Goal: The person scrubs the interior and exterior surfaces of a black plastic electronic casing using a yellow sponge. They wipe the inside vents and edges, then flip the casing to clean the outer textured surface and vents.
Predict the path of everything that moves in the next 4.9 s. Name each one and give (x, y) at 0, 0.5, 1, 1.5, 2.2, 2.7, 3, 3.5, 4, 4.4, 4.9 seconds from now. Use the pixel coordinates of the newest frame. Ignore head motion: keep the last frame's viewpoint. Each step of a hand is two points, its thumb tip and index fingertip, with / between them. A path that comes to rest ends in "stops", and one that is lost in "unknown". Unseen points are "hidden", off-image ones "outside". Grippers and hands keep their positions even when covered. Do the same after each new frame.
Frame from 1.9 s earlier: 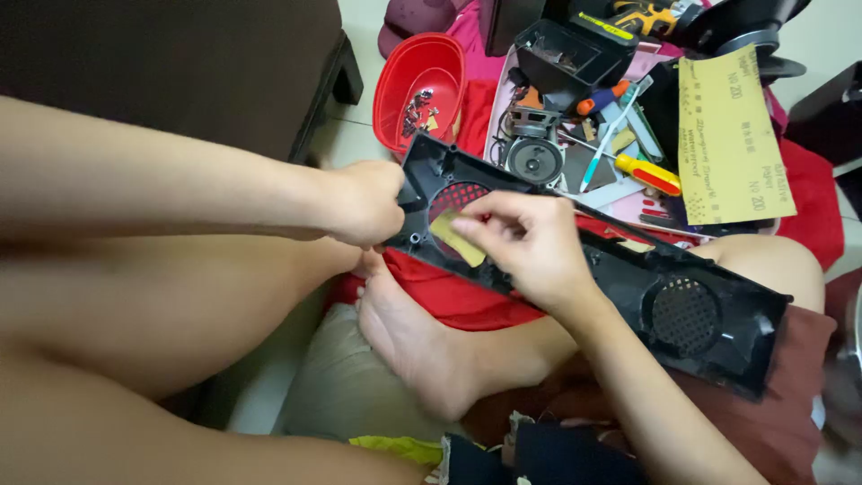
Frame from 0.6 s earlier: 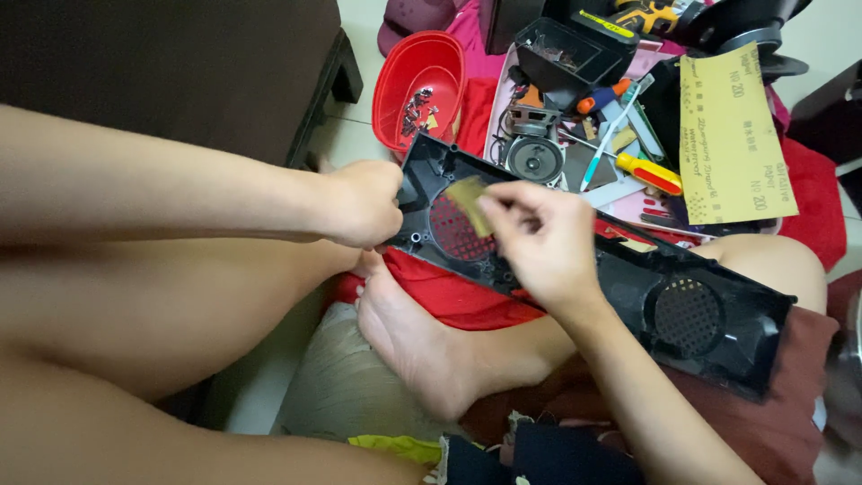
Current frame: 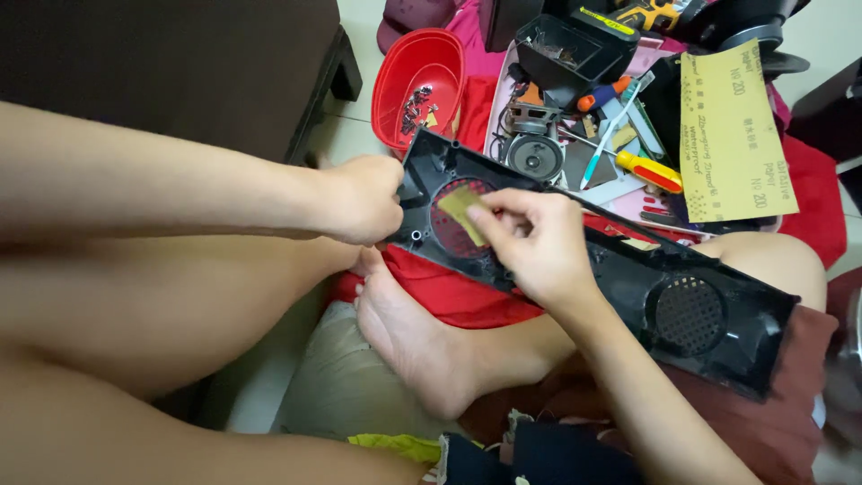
long black plastic speaker casing: (593, 265) (577, 264) (603, 267) (679, 267) (743, 276) (811, 273) (758, 280) (754, 309) (672, 260) (645, 223) (614, 230)
small yellow sandpaper piece: (463, 213) (531, 224) (630, 255) (725, 270) (803, 296) outside (817, 280) (837, 313) (737, 275) (688, 253) (645, 268)
red plastic tub with screws: (419, 90) (419, 90) (419, 90) (423, 101) (688, 44) (680, 91) (697, 99) stops
brown towel: (734, 411) (734, 411) (734, 411) (734, 411) (734, 411) (734, 411) (734, 411) (734, 411) (734, 411) (594, 438) (574, 427)
left hand: (394, 221)/(381, 229) (400, 235)/(388, 221) (391, 222)/(390, 208) (382, 145)/(374, 138) (591, 92)/(601, 89) (606, 127)/(579, 139) (534, 146)/(524, 150) (499, 203)/(500, 196) (522, 366)/(528, 318) (492, 310)/(486, 303) (439, 281)/(441, 285)
right hand: (475, 214)/(472, 208) (552, 232)/(554, 215) (631, 258)/(626, 249) (731, 274)/(744, 281) (804, 296)/(816, 296) outside (833, 290)/(838, 292) outside/(848, 335) (752, 290)/(754, 287) (692, 257)/(707, 255) (651, 275)/(656, 280)

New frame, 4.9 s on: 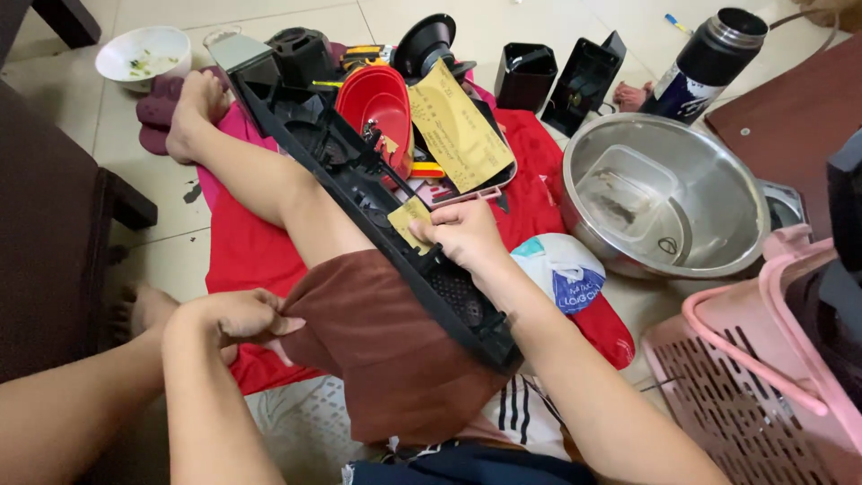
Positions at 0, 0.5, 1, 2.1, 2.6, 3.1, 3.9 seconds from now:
long black plastic speaker casing: (374, 209) (374, 217) (380, 207) (383, 211) (413, 192) stops
small yellow sandpaper piece: (411, 224) (407, 226) (411, 222) (420, 217) (442, 206) (442, 210) (445, 203)
brown towel: (384, 350) (379, 350) (384, 351) (380, 351) (392, 353) (406, 365) (413, 344)
left hand: (291, 325)/(298, 329) (302, 324)/(302, 328) (303, 299)/(310, 296) (286, 299)/(305, 304) (316, 355)/(334, 316) (300, 327)/(299, 337) (330, 354)/(337, 333)
right hand: (415, 226)/(424, 229) (412, 229)/(416, 224) (419, 227)/(422, 222) (430, 220)/(429, 215) (444, 207)/(445, 210) (445, 209)/(440, 214) (448, 205)/(466, 220)

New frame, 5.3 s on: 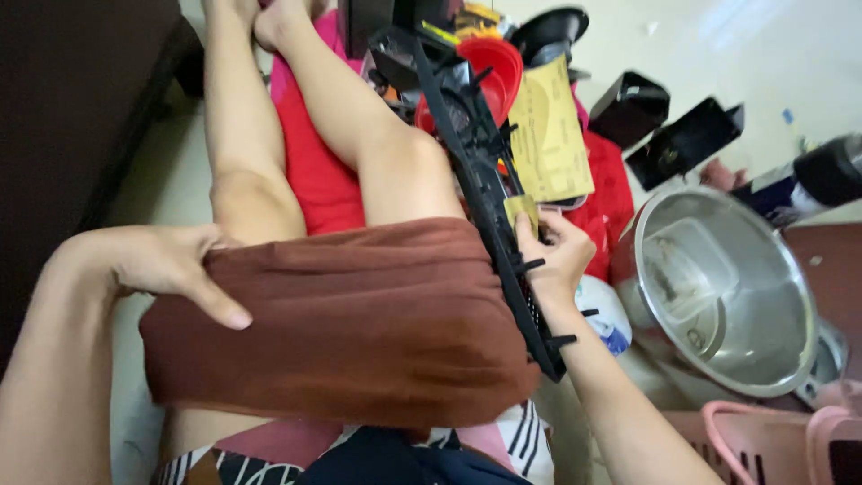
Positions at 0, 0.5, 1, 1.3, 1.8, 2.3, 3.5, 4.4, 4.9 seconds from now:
long black plastic speaker casing: (488, 189) (517, 163) (420, 164) (376, 172) (335, 178) (241, 189) (243, 214) (448, 158) (449, 153)
small yellow sandpaper piece: (521, 214) (548, 195) (451, 185) (421, 188) (361, 170) (288, 205) (280, 293) (432, 236) (434, 236)
brown towel: (350, 323) (331, 328) (257, 356) (234, 357) (244, 319) (289, 260) stops
left hand: (241, 329)/(270, 303) (233, 279)/(272, 264) (153, 349)/(178, 350) (112, 319)/(118, 332) (174, 165)/(161, 179) (213, 186)/(267, 181) (194, 159)/(268, 163) (224, 182)/(218, 183) (181, 177)/(207, 196)
right hand: (523, 216)/(524, 212) (548, 200)/(544, 198) (452, 188)/(452, 199) (421, 188)/(425, 180) (355, 173)/(360, 183) (290, 204)/(296, 208) (276, 298)/(280, 284) (434, 234)/(445, 231) (436, 233)/(443, 230)

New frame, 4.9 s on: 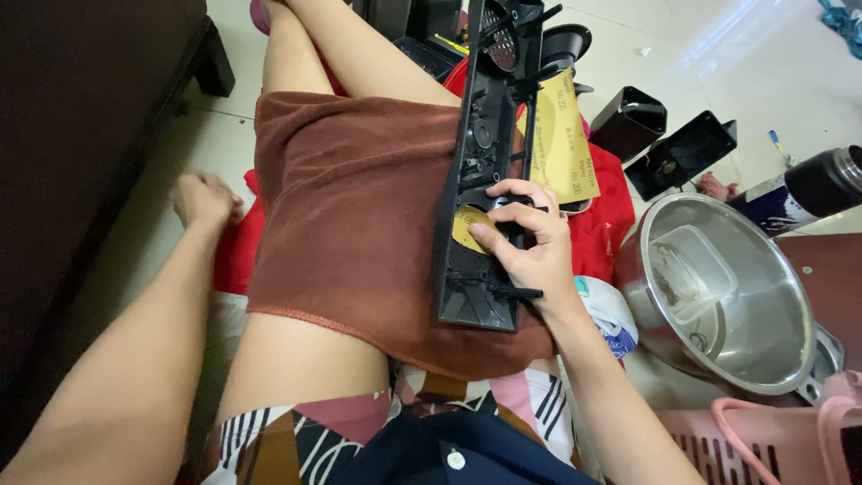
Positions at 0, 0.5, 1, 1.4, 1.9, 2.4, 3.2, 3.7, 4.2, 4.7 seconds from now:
long black plastic speaker casing: (488, 148) (484, 148) (446, 153) (341, 170) (308, 189) (367, 146) (435, 117) (312, 169) (306, 178) (305, 180)
small yellow sandpaper piece: (471, 229) (470, 229) (437, 233) (350, 256) (336, 257) (380, 171) (461, 100) (328, 216) (322, 235) (316, 251)
brown towel: (374, 226) (374, 226) (374, 226) (374, 226) (240, 279) (198, 300) (308, 294) (292, 333) stops
left hand: (217, 180)/(240, 199) (199, 223)/(195, 227) (257, 236)/(264, 212) (219, 215)/(223, 205) (196, 226)/(201, 248) (335, 295)/(326, 291) (516, 366)/(503, 342) (257, 401)/(236, 394) (276, 175)/(327, 178) (281, 168)/(323, 179)
right hand: (473, 226)/(481, 223) (470, 227)/(479, 224) (437, 230)/(448, 225) (355, 252)/(363, 246) (342, 254)/(349, 251) (386, 178)/(397, 174) (468, 126)/(476, 130) (334, 215)/(344, 208) (332, 232)/(340, 222) (321, 250)/(329, 242)

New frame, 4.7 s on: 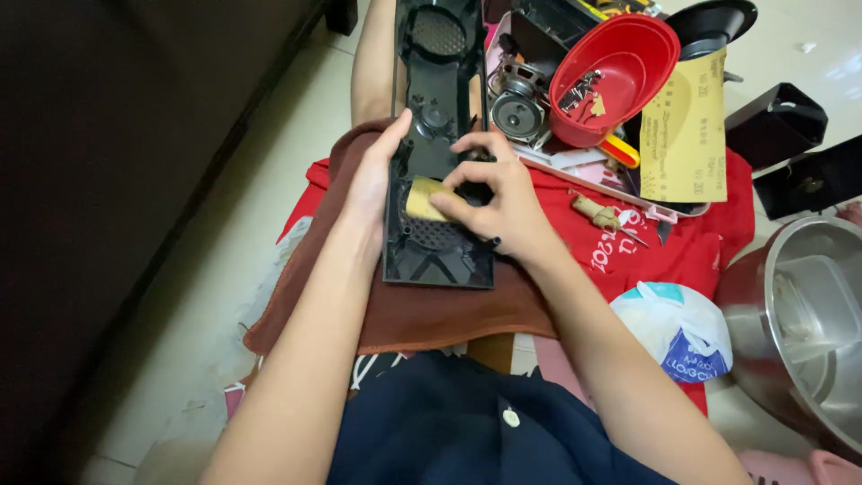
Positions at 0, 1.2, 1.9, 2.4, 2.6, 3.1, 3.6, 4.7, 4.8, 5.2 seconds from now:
small yellow sandpaper piece: (428, 199) (429, 220) (438, 203) (438, 203) (433, 221) (436, 204) (427, 205) (430, 220) (432, 228) (434, 213)
left hand: (421, 106)/(453, 127) (431, 118)/(446, 128) (427, 120)/(445, 131) (425, 116)/(440, 127) (434, 119)/(449, 130) (432, 114)/(451, 126) (445, 110)/(443, 124) (451, 93)/(438, 109) stops
right hand: (433, 199)/(443, 192) (432, 223)/(439, 210) (438, 208)/(450, 200) (439, 206)/(450, 200) (435, 225)/(442, 210) (441, 209)/(453, 201) (433, 222)/(449, 210) (431, 225)/(445, 215) (431, 235)/(444, 223) (433, 222)/(447, 212)

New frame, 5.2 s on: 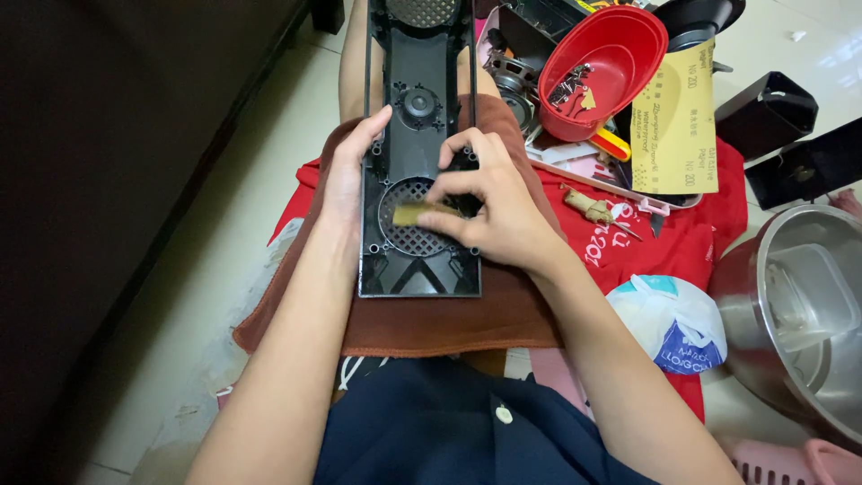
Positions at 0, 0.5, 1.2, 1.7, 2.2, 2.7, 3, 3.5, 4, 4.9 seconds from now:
long black plastic speaker casing: (420, 108) (418, 112) (417, 111) (402, 114) (392, 119) (400, 130) (403, 129) (387, 121) (385, 123) (396, 79)
small yellow sandpaper piece: (419, 213) (429, 199) (425, 205) (401, 226) (399, 208) (402, 223) (408, 206) (520, 146) (449, 202) (428, 214)
left hand: (432, 90)/(415, 105) (384, 107)/(378, 73) (370, 107)/(373, 72) (353, 112)/(359, 80) (354, 109)/(352, 79) (371, 109)/(365, 86) (376, 110)/(367, 88) (347, 100)/(344, 91) (345, 105)/(345, 99) (377, 130)/(357, 115)
right hand: (419, 221)/(432, 211) (423, 209)/(445, 204) (429, 212)/(434, 205) (409, 231)/(410, 228) (404, 217)/(411, 213) (408, 234)/(411, 225) (409, 218)/(421, 210) (516, 158)/(519, 160) (419, 250)/(440, 207) (416, 228)/(423, 226)

